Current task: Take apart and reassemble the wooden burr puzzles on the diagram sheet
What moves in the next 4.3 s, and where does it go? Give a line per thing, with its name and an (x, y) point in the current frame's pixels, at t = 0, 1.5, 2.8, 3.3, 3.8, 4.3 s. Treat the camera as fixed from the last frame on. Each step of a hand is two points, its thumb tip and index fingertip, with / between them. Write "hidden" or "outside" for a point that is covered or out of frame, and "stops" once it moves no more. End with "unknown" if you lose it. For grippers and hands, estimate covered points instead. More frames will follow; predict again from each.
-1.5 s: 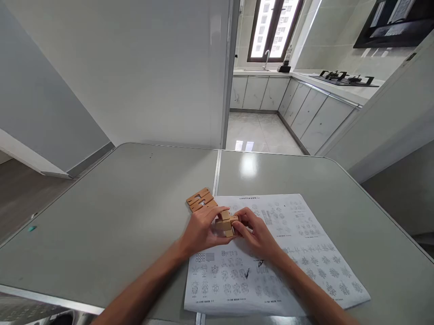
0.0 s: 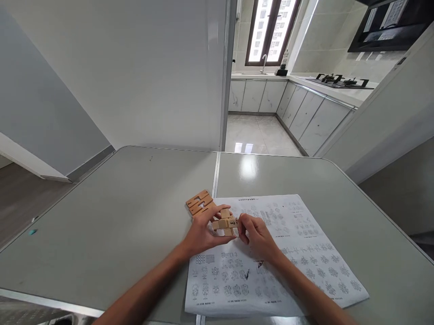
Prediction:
light wooden notched block: (224, 215) (218, 215) (226, 206) stops
light wooden notched block: (222, 226) (225, 221) (230, 215) (228, 216) (226, 218) (228, 221)
light wooden notched block: (233, 223) (230, 215) (234, 206) stops
left hand: (234, 238)/(231, 208) (230, 233)/(229, 206) (222, 210)/(223, 211) (221, 209)/(221, 210) (223, 209)/(221, 208) (225, 210)/(222, 210)
right hand: (242, 214)/(243, 235) (233, 221)/(234, 224) (238, 214)/(239, 220) (238, 214)/(238, 220) (239, 212)/(239, 219) (240, 212)/(239, 218)

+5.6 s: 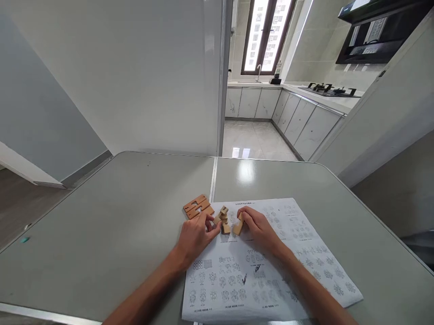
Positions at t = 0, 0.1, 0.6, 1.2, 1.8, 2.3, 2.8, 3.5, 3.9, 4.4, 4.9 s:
light wooden notched block: (217, 221) (217, 222) (220, 224) (220, 226) (204, 224) stops
light wooden notched block: (225, 224) (225, 224) (226, 224) (227, 226) (209, 230) stops
light wooden notched block: (239, 227) (238, 228) (233, 226) (234, 227) (212, 234) stops
brown wooden notched slat: (195, 201) (195, 201) (195, 201) (195, 201) (195, 201) (196, 201) (198, 200) (196, 197) (204, 203) stops
left hand: (219, 223)/(212, 222) (219, 224)/(212, 224) (222, 230)/(213, 234) (201, 205)/(199, 205) (189, 201)/(193, 200) (192, 200)/(192, 199) (193, 201)/(192, 200) (192, 198)/(192, 206) (199, 203)/(196, 210) (205, 206)/(196, 209) (204, 205)/(196, 213)
right hand: (243, 212)/(240, 221) (242, 214)/(238, 222) (237, 216)/(231, 216) (234, 220)/(228, 216) (225, 243)/(216, 227) (233, 223)/(229, 222) stops

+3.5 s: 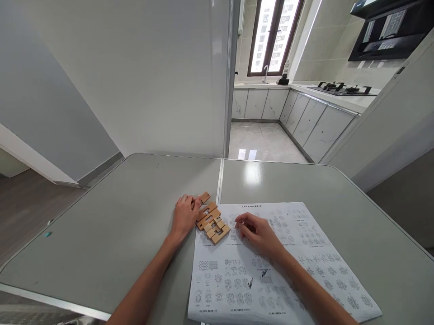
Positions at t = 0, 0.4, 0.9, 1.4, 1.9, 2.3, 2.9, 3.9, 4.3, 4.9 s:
brown wooden slat with closed slot: (209, 219) (209, 219) (214, 216) (214, 216) (213, 214) (214, 213) (209, 209) (209, 203) stops
brown wooden notched slat: (204, 198) (212, 204) (211, 203) (210, 201) (212, 207) (213, 208) (209, 204) (209, 199) stops
brown wooden slat with side notch: (207, 211) (211, 210) (210, 210) (211, 210) (213, 210) (213, 211) (209, 207) (209, 201) stops
left hand: (199, 198)/(199, 206) (206, 204)/(203, 210) (212, 207)/(203, 209) (211, 206)/(203, 213) (213, 212)/(204, 218) (214, 217)/(210, 213) (210, 214)/(205, 211) (206, 209)/(204, 208) stops

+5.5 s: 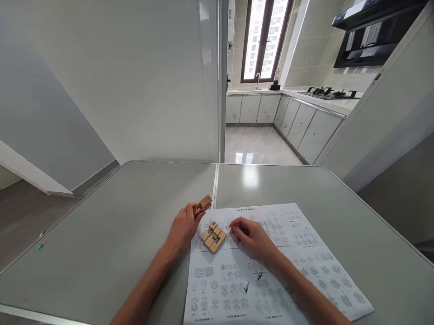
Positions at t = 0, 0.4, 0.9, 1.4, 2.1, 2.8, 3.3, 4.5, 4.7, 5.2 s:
light wooden notched block: (213, 237) (214, 235) (215, 231) (215, 228) (200, 218) stops
light wooden notched block: (218, 242) (218, 242) (218, 242) (218, 234) (212, 227) (207, 219) stops
brown wooden slat with closed slot: (203, 207) (230, 220) (243, 219) (247, 215) (241, 223) (236, 223) (234, 223) (232, 221) (229, 216) (224, 212)
brown wooden notched slat: (203, 202) (231, 216) (243, 215) (247, 212) (241, 221) (240, 216) (253, 207) (252, 208) (250, 211) (235, 217)
brown wooden slat with side notch: (203, 205) (230, 218) (243, 216) (246, 213) (240, 222) (237, 220) (238, 226) (234, 237) stops
left hand: (202, 212)/(198, 208) (227, 226)/(224, 220) (239, 241)/(231, 212) (224, 238)/(222, 226) (220, 218)/(226, 223) (229, 222)/(230, 240) (229, 228)/(231, 225) (226, 222)/(228, 229) (225, 218)/(227, 224) (226, 220)/(226, 215)
right hand: (234, 227)/(231, 231) (234, 228)/(230, 214) (247, 213)/(238, 212) (251, 209)/(243, 209) (244, 218)/(236, 218) (243, 215)/(236, 216) (254, 206)/(251, 211) (253, 207)/(251, 214) (252, 207)/(250, 216) (239, 218)/(239, 227)

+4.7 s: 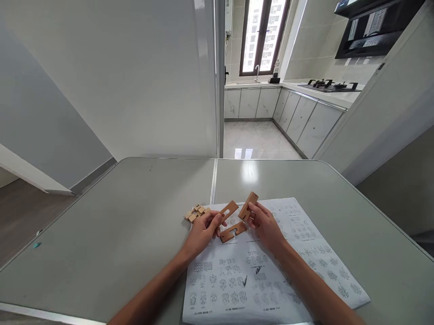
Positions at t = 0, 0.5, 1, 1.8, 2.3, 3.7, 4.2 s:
brown wooden slat with closed slot: (227, 212) (221, 208) (223, 211) (224, 214) (220, 207) (228, 215) (224, 221)
brown wooden notched slat: (248, 207) (233, 212) (232, 217) (235, 220) (227, 215) (226, 215) (230, 224)
left hand: (222, 214)/(225, 219) (223, 216)/(224, 211) (223, 223)/(225, 210) (223, 226)/(226, 208) (218, 220)/(220, 204) (223, 228)/(227, 209) (219, 214)/(231, 214)
right hand: (250, 202)/(247, 211) (237, 213)/(237, 223) (235, 217)/(237, 226) (234, 219)/(237, 228) (230, 224)/(228, 228) (231, 224)/(234, 234) (227, 229)/(227, 237)

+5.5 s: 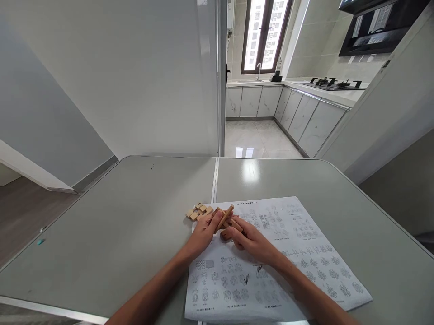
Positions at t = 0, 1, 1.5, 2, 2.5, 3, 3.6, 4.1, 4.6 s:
brown wooden slat with closed slot: (225, 217) (216, 211) (219, 212) (220, 220) (221, 222) (223, 221) (224, 228) (223, 230) (261, 187)
brown wooden notched slat: (232, 222) (224, 220) (223, 224) (225, 233) (226, 238) (227, 242) (224, 249) (219, 252) (259, 200)
brown wooden slat with side notch: hidden (233, 228) (246, 211) (235, 214) (232, 221) (227, 226) (221, 238) (219, 240) (262, 192)
left hand: (221, 211)/(234, 213) (213, 204)/(225, 206) (216, 205)/(226, 209) (223, 212)/(231, 221) (224, 215)/(230, 226) (223, 215)/(226, 223) (222, 217)/(223, 225) (222, 216)/(230, 224) (208, 206)/(202, 197)
right hand: (229, 228)/(229, 235) (230, 231)/(232, 233) (250, 202)/(248, 210) (242, 213)/(238, 211) (239, 217)/(232, 216) (233, 225)/(228, 221) (230, 235)/(229, 233) (228, 243)/(223, 252) (260, 199)/(258, 199)

